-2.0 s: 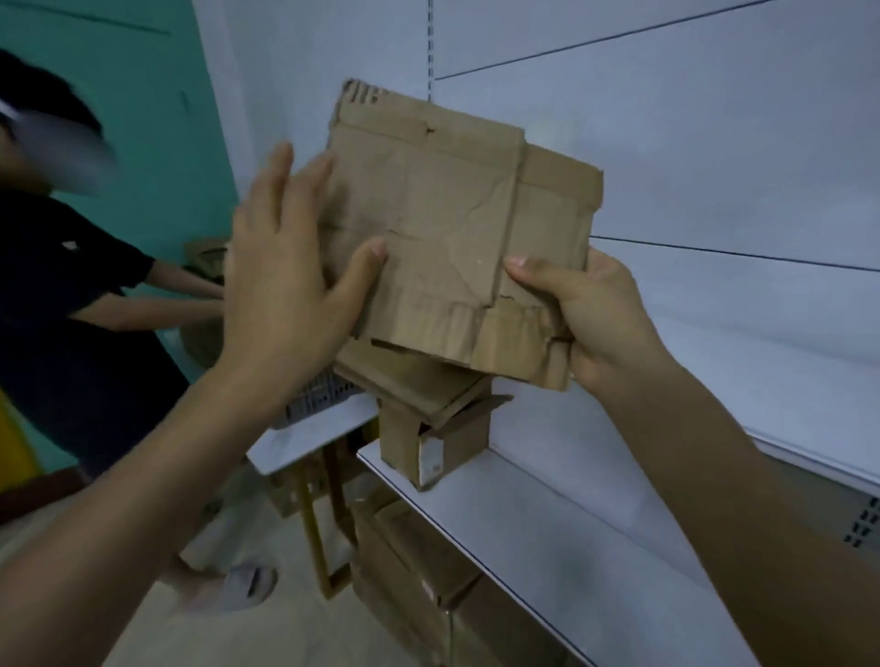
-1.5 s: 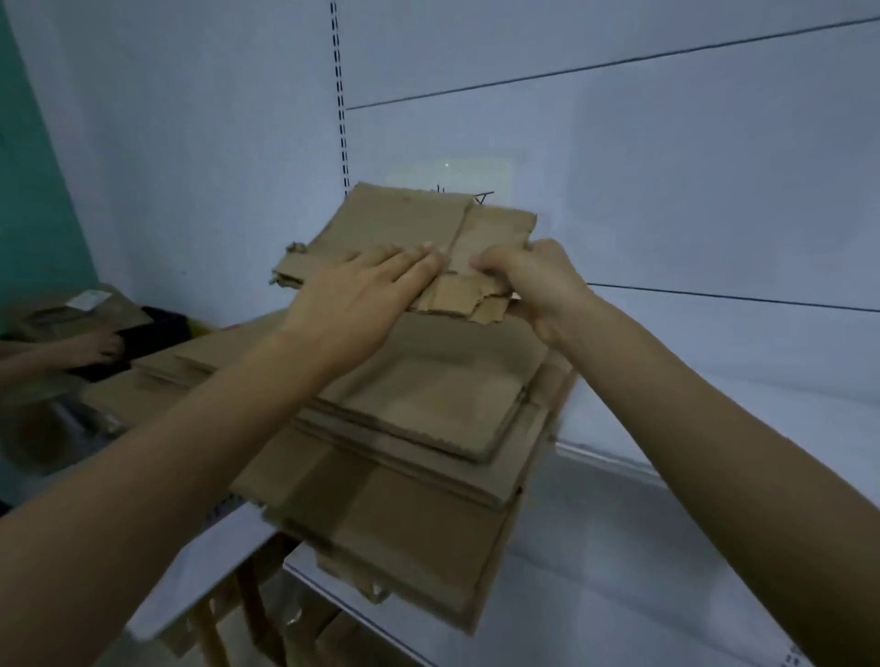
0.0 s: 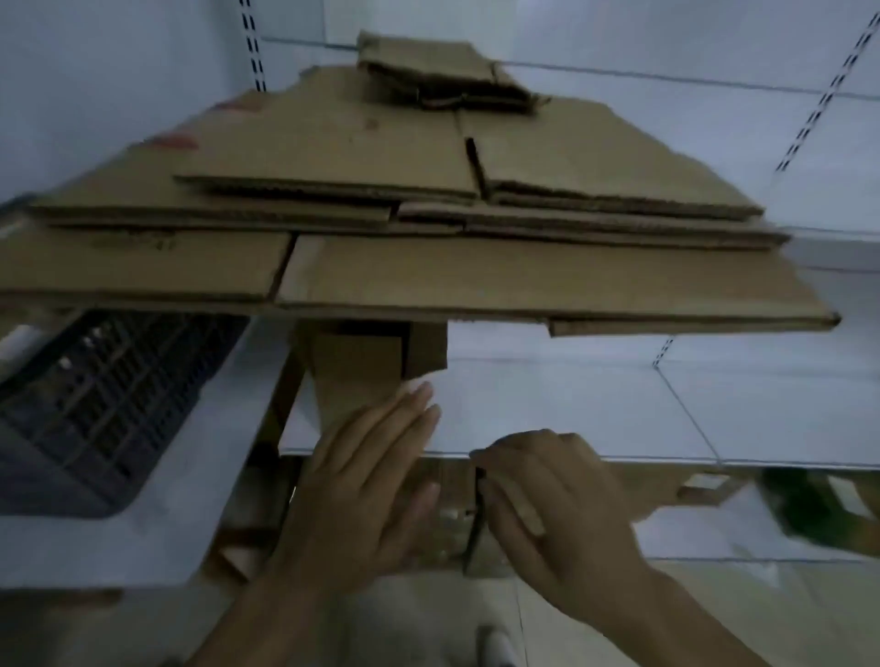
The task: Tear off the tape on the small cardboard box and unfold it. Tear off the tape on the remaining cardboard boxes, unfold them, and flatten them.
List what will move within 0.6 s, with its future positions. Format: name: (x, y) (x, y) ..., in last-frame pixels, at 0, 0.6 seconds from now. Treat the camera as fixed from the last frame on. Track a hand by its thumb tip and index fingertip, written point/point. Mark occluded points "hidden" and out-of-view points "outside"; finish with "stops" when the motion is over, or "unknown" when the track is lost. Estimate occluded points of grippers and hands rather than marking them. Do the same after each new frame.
left hand: (438, 469)/(438, 398) (313, 535)/(313, 489)
right hand: (490, 475)/(477, 454) (379, 359)/(382, 310)

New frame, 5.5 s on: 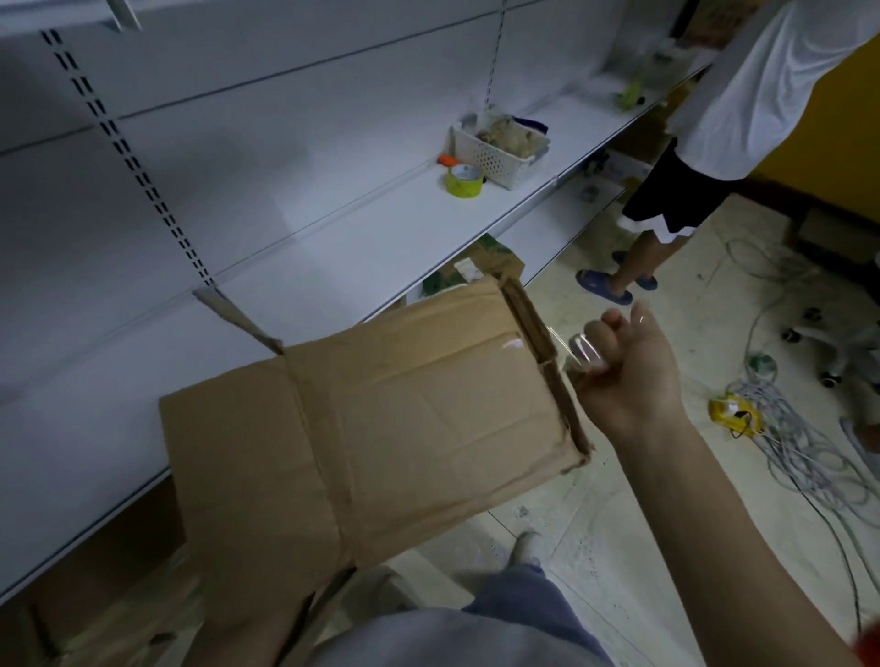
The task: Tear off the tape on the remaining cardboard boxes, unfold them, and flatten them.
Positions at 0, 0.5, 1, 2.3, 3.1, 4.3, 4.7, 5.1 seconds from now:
cardboard box with white shipping label: hidden (381, 300) hidden outside outside hidden hidden outside

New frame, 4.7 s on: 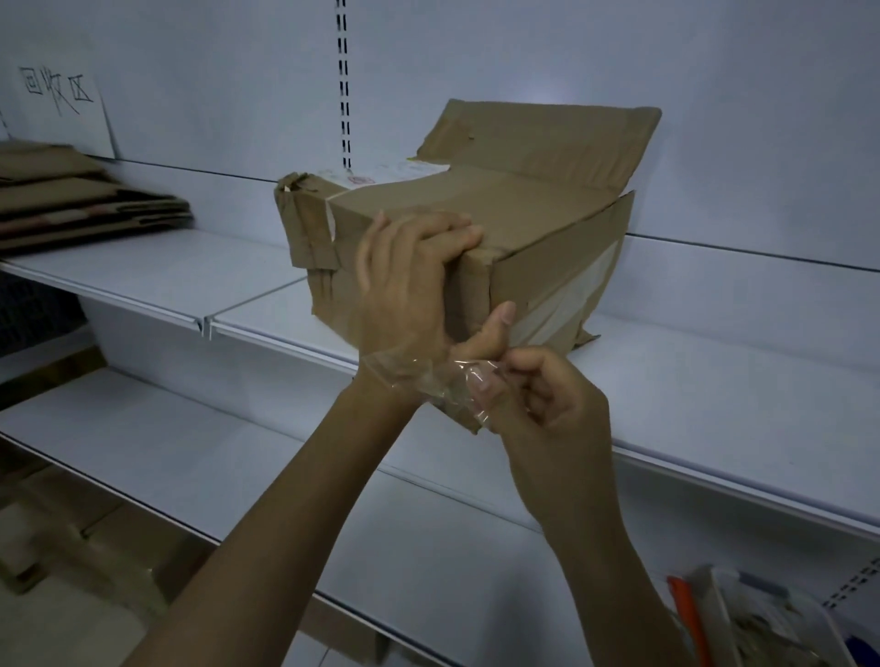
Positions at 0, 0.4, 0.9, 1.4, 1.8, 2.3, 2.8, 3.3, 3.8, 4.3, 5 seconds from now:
cardboard box with white shipping label: hidden (484, 261) (501, 291) (534, 295) (565, 341) (565, 341) (565, 341) (565, 341) hidden hidden hidden
strip of clear packing tape: (437, 381) (544, 362) (794, 428) outside outside (836, 623) outside outside outside (783, 660) outside
right hand: (468, 367)/(479, 364) (596, 381)/(589, 390) outside outside outside outside outside outside outside outside outside

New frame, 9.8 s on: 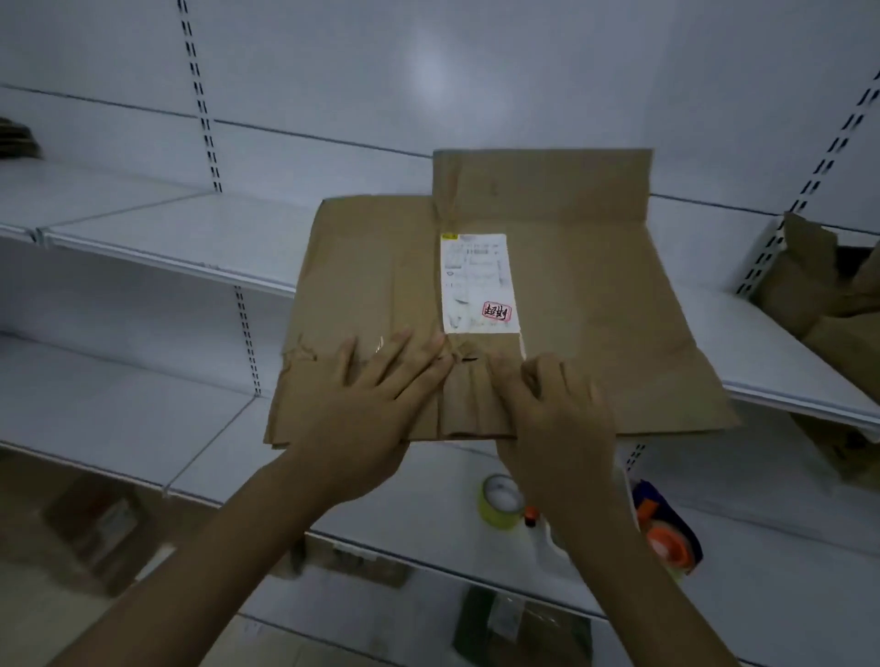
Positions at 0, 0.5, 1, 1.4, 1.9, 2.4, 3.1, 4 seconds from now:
cardboard box with white shipping label: (495, 303) (292, 290) outside outside outside outside outside outside
left hand: (404, 430)/(446, 354) (153, 390)/(222, 339) outside outside outside outside outside outside
right hand: (524, 403)/(512, 364) (313, 374)/(298, 328) outside outside outside outside outside outside

